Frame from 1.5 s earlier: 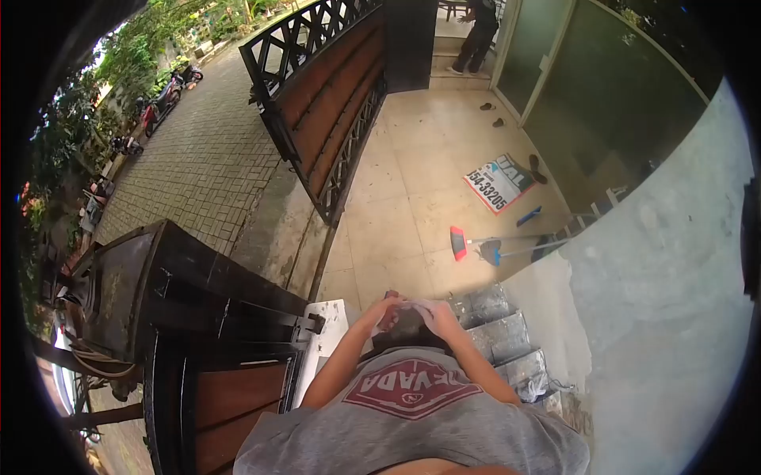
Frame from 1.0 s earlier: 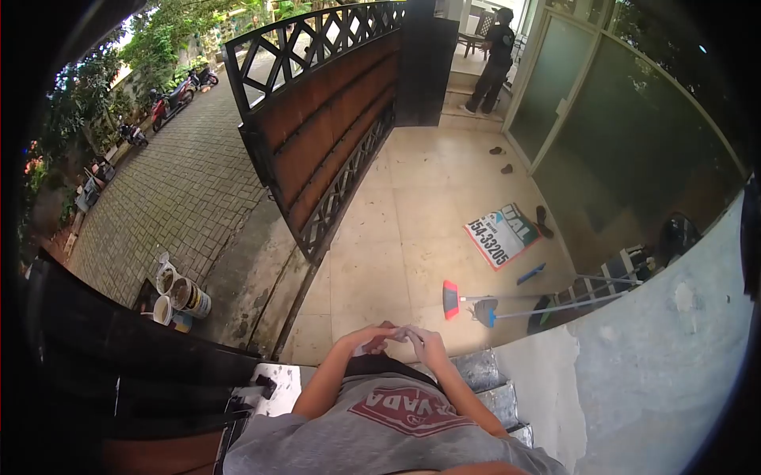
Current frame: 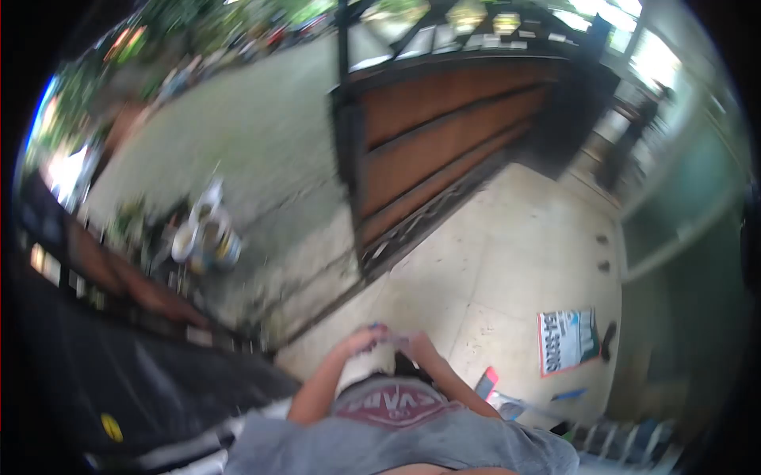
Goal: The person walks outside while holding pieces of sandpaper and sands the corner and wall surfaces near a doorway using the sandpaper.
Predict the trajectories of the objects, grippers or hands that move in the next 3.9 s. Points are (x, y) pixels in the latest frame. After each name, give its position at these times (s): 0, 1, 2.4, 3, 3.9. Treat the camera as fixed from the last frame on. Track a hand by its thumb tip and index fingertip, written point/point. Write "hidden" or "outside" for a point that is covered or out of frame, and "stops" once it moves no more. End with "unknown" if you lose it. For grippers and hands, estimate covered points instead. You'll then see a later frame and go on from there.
worn dusty sandpaper sheet: (397, 341) (282, 279) (261, 150) (287, 103) (319, 68)
blue and red folded sandpaper: (376, 330) (261, 285) (250, 156) (280, 106) (315, 67)
left hand: (387, 334)/(389, 334) (267, 271)/(278, 286) (255, 151)/(255, 158) (283, 106)/(284, 110) (316, 68)/(318, 69)
right hand: (394, 341)/(388, 334) (283, 279)/(286, 277) (258, 147)/(259, 149) (289, 98)/(291, 100) (321, 67)/(323, 67)

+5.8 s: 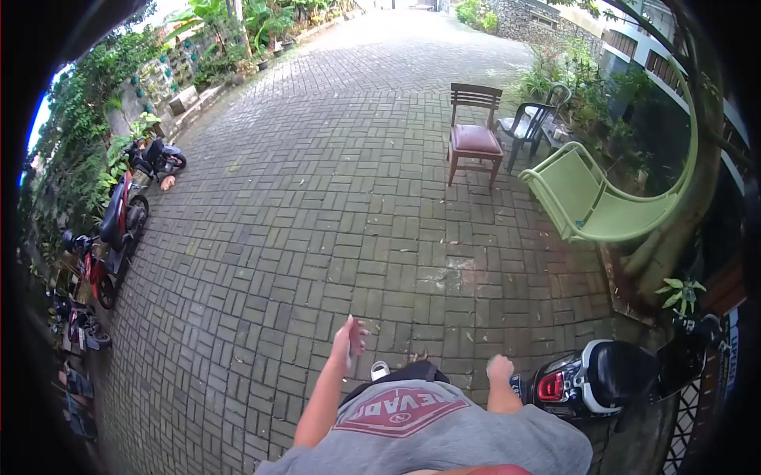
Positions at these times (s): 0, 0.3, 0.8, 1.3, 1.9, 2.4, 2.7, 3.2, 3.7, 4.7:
worn dusty sandpaper sheet: hidden hidden (430, 176) (407, 94) (411, 61) (403, 52) (408, 47) (412, 35) (421, 32) (424, 27)
blue and red folded sandpaper: (356, 338) (352, 242) (364, 154) (374, 103) (391, 67) (397, 53) (402, 47) (406, 37) (416, 31) (421, 28)
left hand: (351, 318)/(363, 326) (351, 226)/(359, 236) (365, 143)/(371, 151) (378, 98)/(380, 104) (395, 66)/(393, 69) (398, 52)/(399, 53) (405, 45)/(405, 49) (410, 36)/(409, 38) (419, 31)/(418, 33) (423, 27)/(422, 29)
right hand: (485, 356)/(488, 358) (475, 361)/(478, 371) (432, 175)/(435, 178) (412, 93)/(411, 95) (415, 61)/(414, 62) (406, 50)/(406, 51) (410, 46)/(409, 47) (414, 35)/(414, 36) (421, 32)/(421, 33) (424, 27)/(423, 28)

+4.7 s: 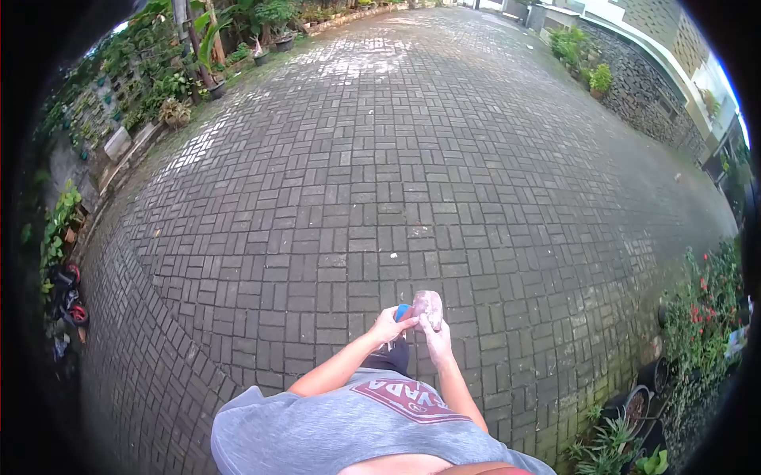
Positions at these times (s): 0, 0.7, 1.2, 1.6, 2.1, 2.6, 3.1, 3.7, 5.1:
worn dusty sandpaper sheet: (428, 309) (395, 150) (359, 102) (325, 61) (334, 42) (339, 31) (333, 24) (335, 19) (350, 8)
blue and red folded sandpaper: (403, 313) (386, 160) (351, 110) (319, 66) (327, 46) (332, 32) (328, 25) (330, 20) (340, 9)
left hand: (417, 320)/(413, 318) (396, 156)/(395, 160) (358, 105)/(355, 109) (325, 62)/(323, 66) (331, 44)/(330, 46) (335, 30)/(335, 33) (331, 23)/(330, 25) (332, 18)/(332, 20) (340, 8)/(341, 9)
right hand: (422, 317)/(421, 308) (395, 145)/(389, 149) (362, 96)/(357, 104) (328, 60)/(324, 64) (336, 41)/(333, 44) (339, 31)/(338, 34) (334, 24)/(333, 26) (336, 18)/(335, 20) (351, 7)/(351, 8)

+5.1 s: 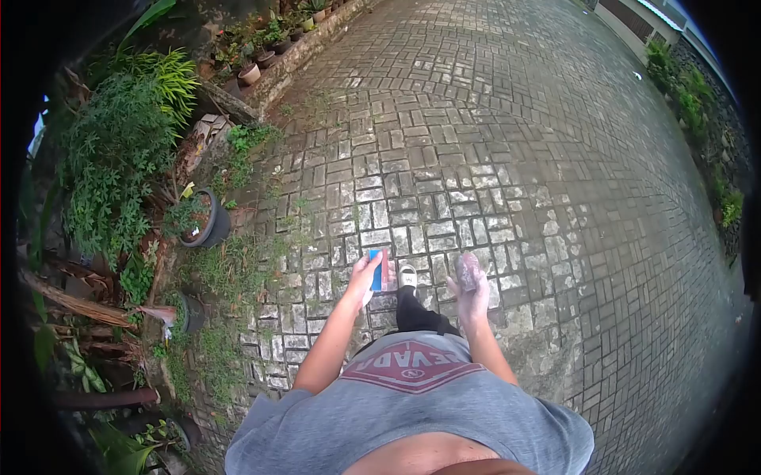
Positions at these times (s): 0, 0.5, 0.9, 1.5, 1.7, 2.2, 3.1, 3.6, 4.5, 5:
worn dusty sandpaper sheet: (467, 271) (396, 69) (394, 33) outside outside outside outside outside outside outside
blue and red folded sandpaper: (378, 270) (353, 128) (366, 47) (372, 13) (377, 12) outside outside outside outside outside
left hand: (379, 254)/(386, 254) (358, 121)/(360, 127) (369, 44)/(371, 48) (376, 11)/(377, 13) (379, 10)/(380, 12) outside outside outside outside outside
right hand: (477, 269)/(471, 260) (408, 64)/(402, 65) (400, 30)/(399, 33) outside outside outside outside outside outside outside

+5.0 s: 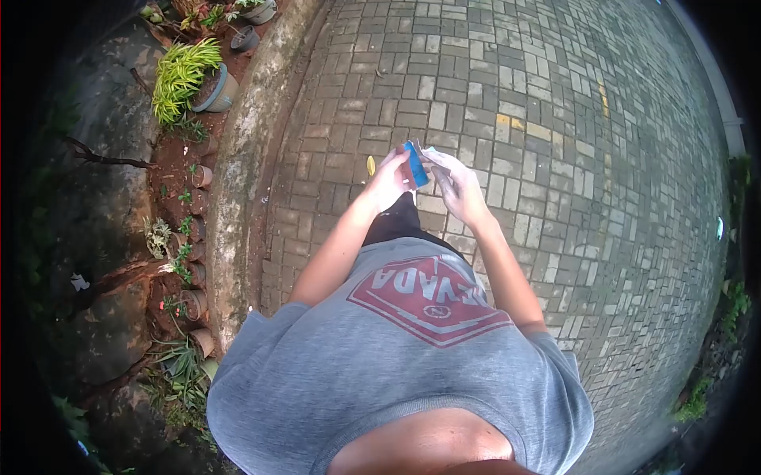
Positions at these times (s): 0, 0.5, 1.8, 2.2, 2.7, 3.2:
worn dusty sandpaper sheet: (435, 170) outside outside outside outside outside
blue and red folded sandpaper: (414, 165) (472, 4) outside outside outside outside
left hand: (404, 151)/(417, 148) outside outside outside outside outside
right hand: (438, 173)/(428, 154) (487, 5)/outside outside outside outside unknown

